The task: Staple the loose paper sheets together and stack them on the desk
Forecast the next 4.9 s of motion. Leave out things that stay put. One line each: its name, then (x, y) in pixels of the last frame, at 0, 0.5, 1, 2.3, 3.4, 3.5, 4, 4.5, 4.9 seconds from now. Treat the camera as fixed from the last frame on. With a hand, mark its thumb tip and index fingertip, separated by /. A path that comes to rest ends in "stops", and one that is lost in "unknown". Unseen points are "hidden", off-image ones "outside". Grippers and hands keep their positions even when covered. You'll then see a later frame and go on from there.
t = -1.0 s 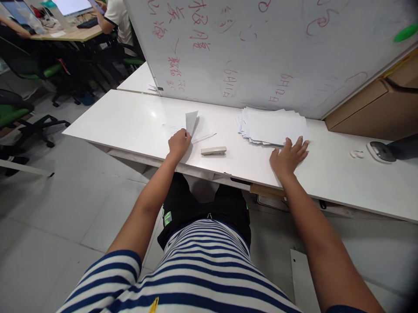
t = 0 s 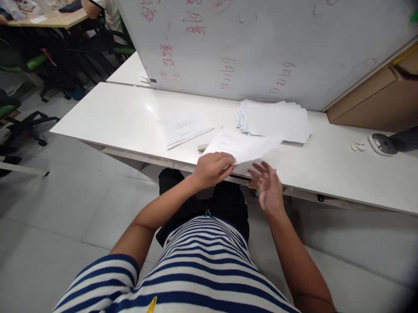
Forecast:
beige stapler: (203, 147) (203, 147) hidden hidden (219, 145) (220, 146) (210, 147) (210, 147) (222, 145)
set of white printed sheets: (240, 146) (259, 167) (234, 157) (225, 159) (245, 179) (252, 176) (268, 151) (253, 156) (265, 169)
left hand: (233, 165)/(232, 164) (248, 175)/(239, 175) (205, 133)/(200, 140) (198, 138)/(191, 129) (217, 130)/(215, 130) (220, 132)/(217, 130) (238, 152)/(238, 150) (231, 154)/(232, 153) (220, 140)/(221, 135)
right hand: (275, 166)/(262, 159) (281, 183)/(253, 180) (264, 189)/(253, 187) (257, 187)/(253, 185) (260, 188)/(260, 182) (266, 186)/(266, 181) (277, 158)/(277, 156) (262, 165)/(262, 163) (276, 180)/(277, 179)

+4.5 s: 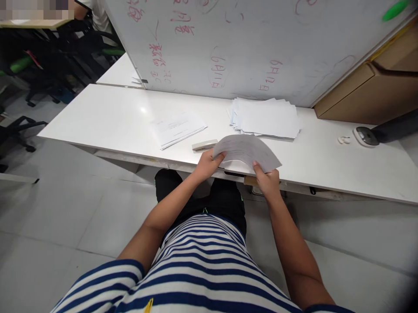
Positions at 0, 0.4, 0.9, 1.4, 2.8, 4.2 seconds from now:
beige stapler: (204, 145) (216, 142) (213, 144) (213, 146) hidden (211, 144)
set of white printed sheets: (246, 151) (258, 164) (239, 172) (240, 171) (241, 170) (265, 133)
left hand: (225, 151)/(226, 150) (214, 137)/(215, 133) (213, 138)/(218, 135) (219, 133)/(218, 131) (220, 137)/(219, 135) (207, 138)/(210, 139)
right hand: (255, 160)/(256, 158) (269, 175)/(270, 174) (250, 182)/(249, 182) (250, 182)/(249, 182) (252, 180)/(251, 180) (278, 145)/(279, 144)

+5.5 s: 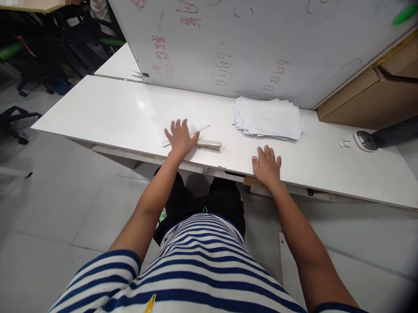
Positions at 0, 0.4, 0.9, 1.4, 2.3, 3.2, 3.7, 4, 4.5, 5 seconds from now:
set of white printed sheets: (182, 127) (186, 125) (187, 125) (174, 110) (244, 163) (253, 171) (242, 150) (255, 170) (245, 153) (252, 169)
left hand: (198, 132)/(189, 120) (192, 135)/(183, 129) (187, 129)/(182, 134) (171, 122)/(172, 124) (240, 181)/(239, 181) (241, 179)/(243, 174) (218, 142)/(218, 147) (243, 190)/(242, 171) (218, 143)/(216, 148) (241, 185)/(236, 174)
right hand: (254, 158)/(258, 149) (254, 157)/(258, 149) (254, 157)/(258, 149) (254, 157)/(258, 149) (268, 179)/(254, 178) (258, 187)/(255, 190) (259, 191)/(254, 190) (256, 188)/(253, 190) (255, 191)/(252, 192) (275, 184)/(256, 180)

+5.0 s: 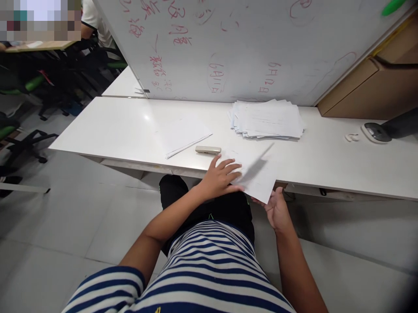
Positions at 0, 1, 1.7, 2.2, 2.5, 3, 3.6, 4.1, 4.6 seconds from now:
beige stapler: (208, 150) (217, 151) (206, 150) (206, 150) (206, 150) (215, 153) stops
set of white printed sheets: (253, 172) (246, 172) (259, 159) (247, 156) (251, 161) (247, 175) stops
left hand: (243, 189)/(238, 177) (217, 148)/(215, 145) (229, 159)/(230, 158) (222, 160)/(223, 162) (222, 161)/(224, 159) (221, 139)/(220, 132) (222, 143)/(223, 137) stops
right hand: (280, 186)/(260, 182) (260, 180)/(258, 181) (266, 173)/(265, 171) (252, 163)/(254, 159) (257, 168)/(260, 166) (258, 179)/(260, 176) (256, 181)/(257, 177) stops

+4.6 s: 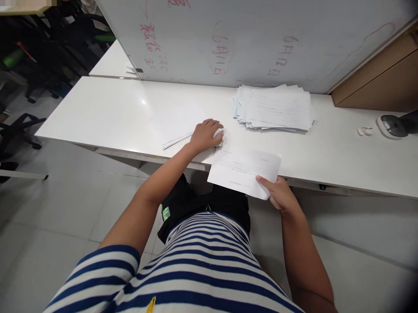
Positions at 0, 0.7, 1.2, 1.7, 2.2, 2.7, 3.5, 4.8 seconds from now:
set of white printed sheets: (245, 170) (256, 173) (254, 173) (280, 128) (275, 107) stops
set of white paper sheets: (178, 129) (178, 129) (178, 129) (178, 129) (178, 129) (178, 129) (180, 124) (253, 155)
left hand: (221, 134)/(223, 128) (222, 128)/(219, 126) (222, 128)/(220, 127) (221, 128)/(219, 127) (222, 129)/(219, 129) (221, 127)/(219, 128) (158, 120)/(151, 118) (200, 123)/(198, 121)
right hand: (255, 176)/(257, 173) (269, 179)/(269, 172) (266, 178)/(266, 173) (291, 136)/(294, 135) (291, 113)/(307, 98) (264, 137)/(293, 115) (264, 137)/(286, 117) unknown

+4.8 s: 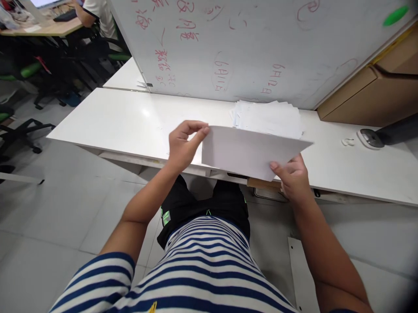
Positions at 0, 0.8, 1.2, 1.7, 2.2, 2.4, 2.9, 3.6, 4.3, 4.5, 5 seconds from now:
set of white paper sheets: (251, 151) (265, 167) (253, 177) (258, 176) (254, 178) (258, 181) (253, 175) (260, 186) (250, 159) (244, 153) (238, 154)
left hand: (208, 127)/(206, 126) (241, 157)/(236, 139) (260, 204)/(262, 177) (253, 169)/(250, 176) (247, 168)/(247, 158) (256, 209)/(262, 175) (242, 170)/(239, 148) (245, 190)/(245, 173) (215, 164)/(214, 162) (214, 153)/(214, 151) (212, 157)/(214, 155)

